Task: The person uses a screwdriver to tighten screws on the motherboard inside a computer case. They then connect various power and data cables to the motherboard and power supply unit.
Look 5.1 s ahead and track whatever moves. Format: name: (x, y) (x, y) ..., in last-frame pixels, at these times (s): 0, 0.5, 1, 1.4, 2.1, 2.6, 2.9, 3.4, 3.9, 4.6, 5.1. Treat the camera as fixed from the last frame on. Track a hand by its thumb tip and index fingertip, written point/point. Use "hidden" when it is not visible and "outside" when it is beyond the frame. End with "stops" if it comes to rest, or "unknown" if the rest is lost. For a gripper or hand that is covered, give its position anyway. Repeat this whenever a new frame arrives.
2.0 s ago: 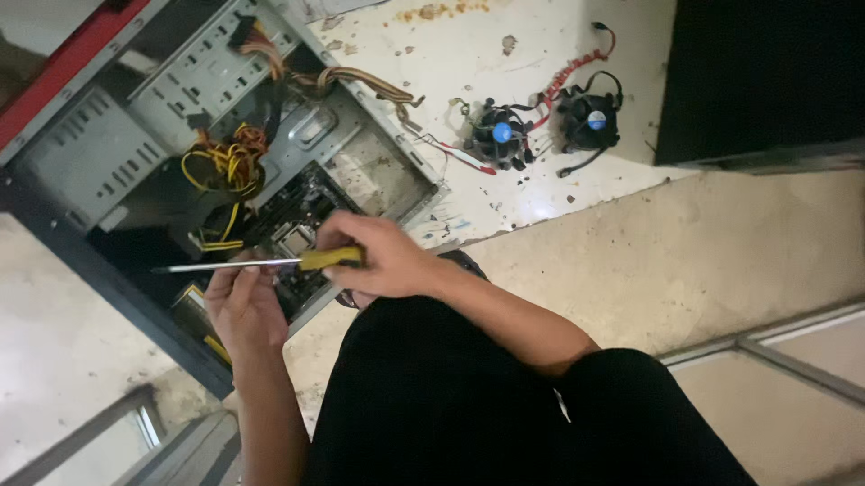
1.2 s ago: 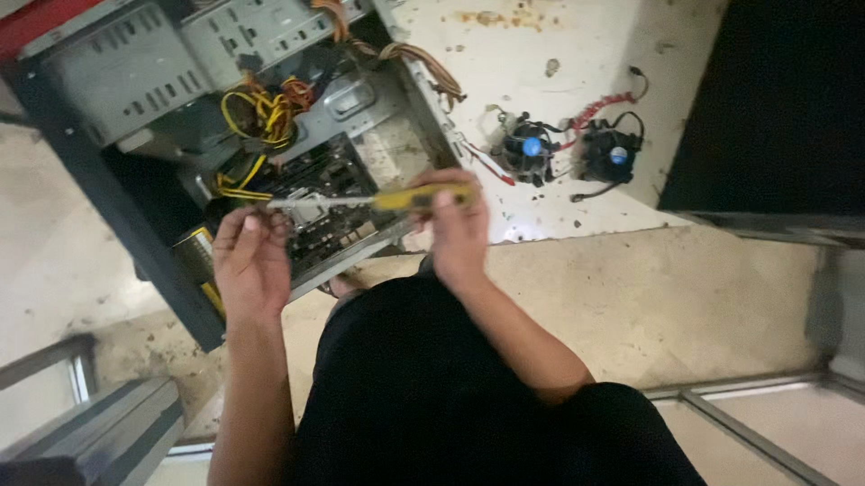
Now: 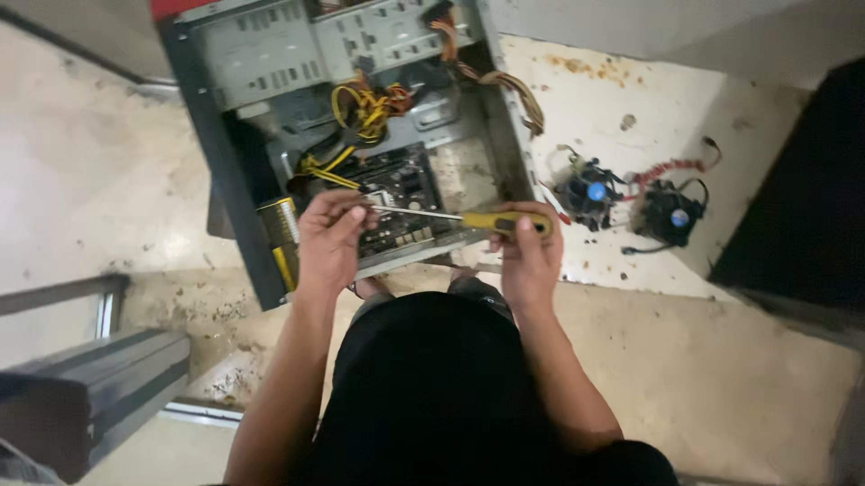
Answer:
yellow-handled screwdriver: (476, 220) (493, 214) (492, 214) (498, 205) (463, 137) (444, 134) (437, 134) (427, 136) (397, 131) (396, 128) (405, 132)
left hand: (361, 209)/(356, 195) (376, 217)/(375, 205) (376, 212)/(376, 205) (378, 212)/(374, 190) (401, 190)/(402, 162) (402, 200)/(397, 163) stops
right hand: (523, 216)/(521, 205) (544, 209)/(546, 195) (547, 208)/(544, 194) (555, 200)/(552, 192) (480, 129)/(498, 114) (460, 122)/(473, 107) (452, 121)/(461, 106) (423, 130)/(438, 105) (386, 131)/(381, 104) (399, 124)/(388, 89) (393, 132)/(392, 117)

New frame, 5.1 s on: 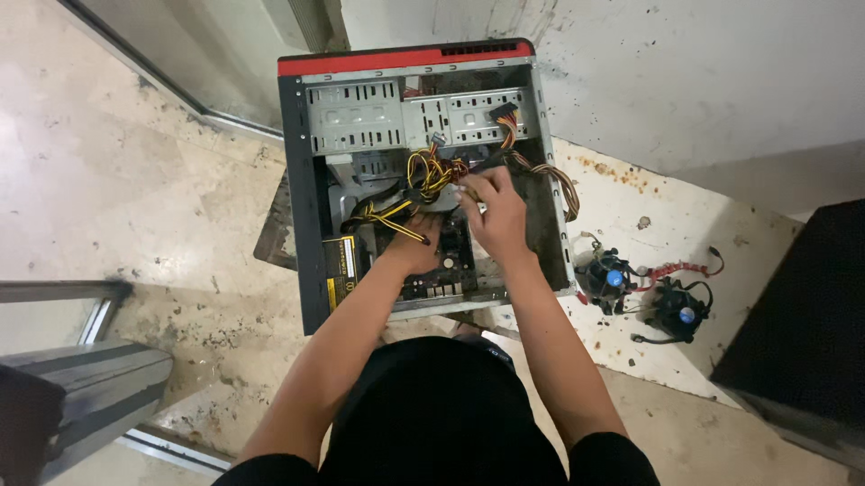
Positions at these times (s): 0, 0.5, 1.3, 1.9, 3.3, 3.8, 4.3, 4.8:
right hand: (459, 193)/(461, 181) (486, 187)/(468, 165) (473, 191)/(460, 173) (480, 191)/(467, 167) (475, 193)/(464, 164) (466, 190)/(471, 174) (479, 189)/(459, 162) (467, 182)/(468, 166)

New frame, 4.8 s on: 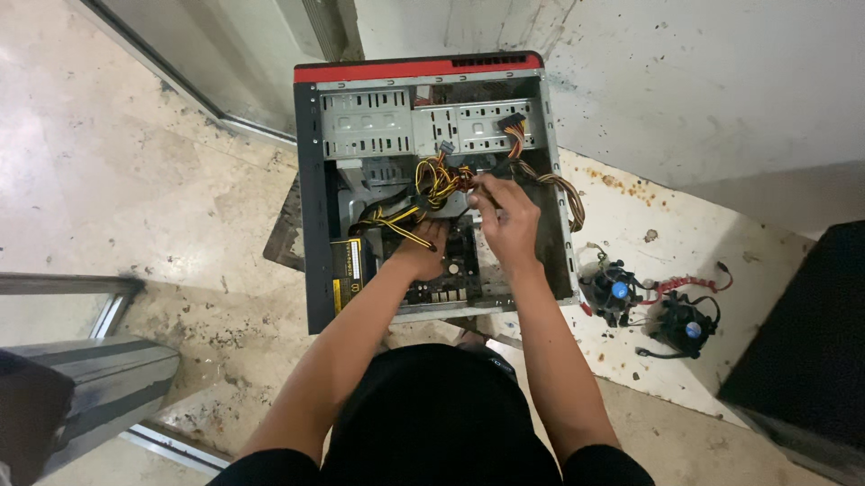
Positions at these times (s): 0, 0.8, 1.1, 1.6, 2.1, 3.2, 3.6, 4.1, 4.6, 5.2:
yellow-handled screwdriver: (480, 197) (603, 220) (827, 377) (629, 341) (630, 343) (618, 336) (670, 367) (743, 413) (639, 368) (593, 325)
left hand: (442, 265)/(443, 227) (442, 260)/(444, 230) (445, 260)/(441, 224) (444, 260)/(446, 223) (437, 238)/(446, 222) (434, 233)/(443, 231) (434, 230)/(444, 228) (436, 231)/(450, 229) (441, 239)/(454, 237) (503, 302)/(512, 286)
right hand: (474, 190)/(476, 174) (602, 224)/(679, 209) outside (618, 346)/(627, 345) (617, 346)/(626, 345) (609, 341)/(621, 340) (650, 352)/(652, 355) (716, 382)/(720, 387) (619, 358)/(628, 356) (570, 324)/(572, 309)

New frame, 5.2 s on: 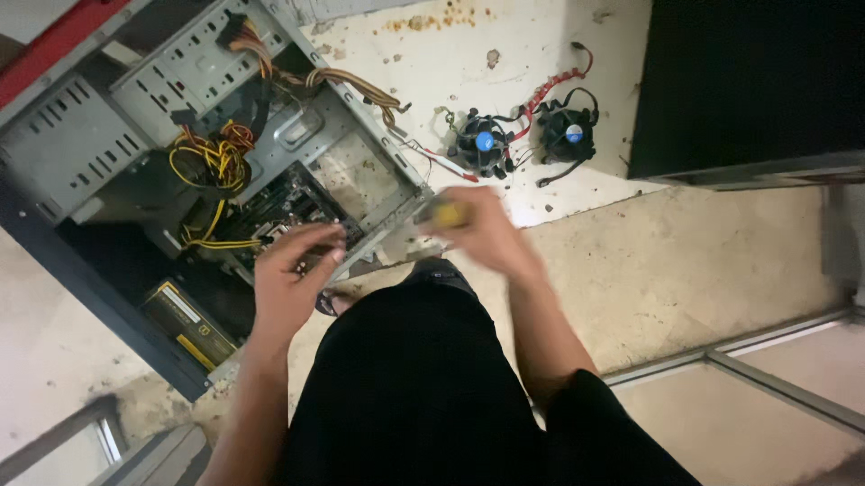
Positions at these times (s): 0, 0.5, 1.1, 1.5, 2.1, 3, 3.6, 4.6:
yellow-handled screwdriver: (443, 216) (319, 236) (331, 225) (460, 216) (381, 215) (348, 219) (346, 222) (369, 201)
left hand: (344, 251)/(341, 231) (317, 261)/(311, 252) (293, 248)/(291, 252) (289, 246)/(284, 242) (265, 239)/(260, 233) (279, 244)/(272, 235) (271, 244)/(267, 234) (282, 251)/(269, 233)
right hand: (420, 230)/(416, 213) (313, 257)/(326, 241) (324, 251)/(332, 221) (450, 233)/(446, 190) (410, 215)/(433, 160) (377, 221)/(393, 180) (373, 223)/(392, 180) (390, 186)/(417, 153)

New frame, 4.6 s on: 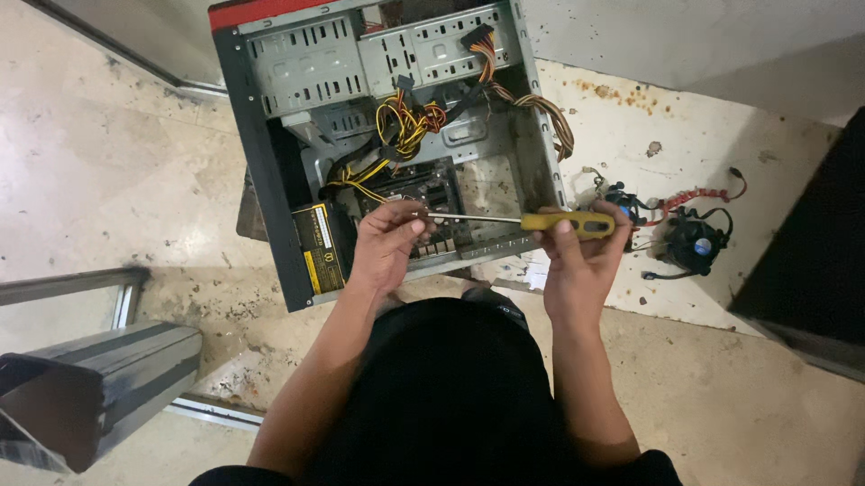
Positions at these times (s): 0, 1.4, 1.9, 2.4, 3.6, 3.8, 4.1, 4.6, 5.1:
yellow-handled screwdriver: (537, 221) (500, 217) (494, 219) (469, 222) (470, 239) (476, 233) (484, 230) (483, 241) (469, 243)
left hand: (422, 225)/(418, 206) (365, 231)/(369, 222) (366, 234)/(370, 227) (364, 229)/(369, 224) (376, 234)/(378, 219) (377, 233)/(380, 219) (378, 230)/(381, 215) (379, 231)/(380, 217) (375, 235)/(375, 224)
right hand: (566, 217)/(601, 202) (486, 223)/(515, 196) (483, 222)/(509, 198) (461, 223)/(460, 198) (471, 243)/(465, 225) (481, 236)/(465, 218) (485, 230)/(483, 218) (477, 248)/(467, 202) (472, 250)/(458, 223)

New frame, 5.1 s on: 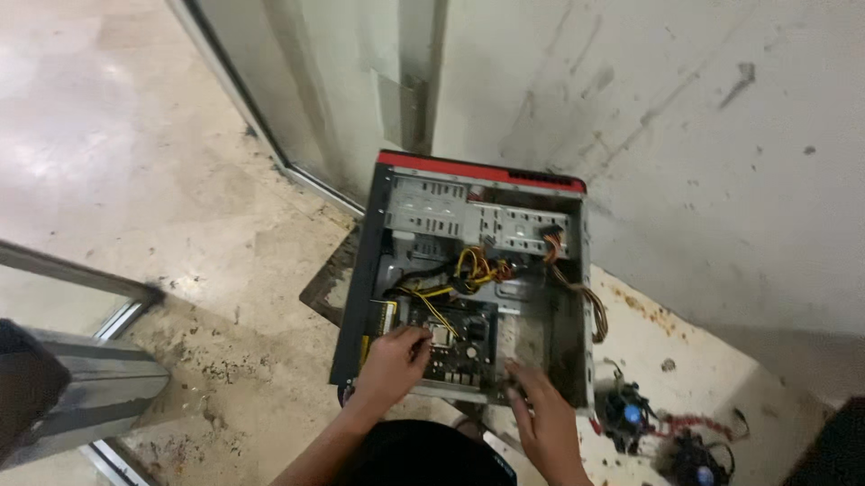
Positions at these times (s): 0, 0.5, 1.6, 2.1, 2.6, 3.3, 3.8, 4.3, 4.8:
yellow-handled screwdriver: (508, 382) (503, 389) (506, 384) (513, 393) (576, 396) (721, 423) (671, 386) (679, 381) (674, 377)
right hand: (510, 389)/(502, 361) (497, 390)/(501, 378) (497, 385)/(502, 371) (500, 392)/(514, 380) (580, 407)/(592, 389) (734, 452)/(742, 451) (687, 413)/(689, 393) (680, 410)/(687, 390) (675, 418)/(674, 390)

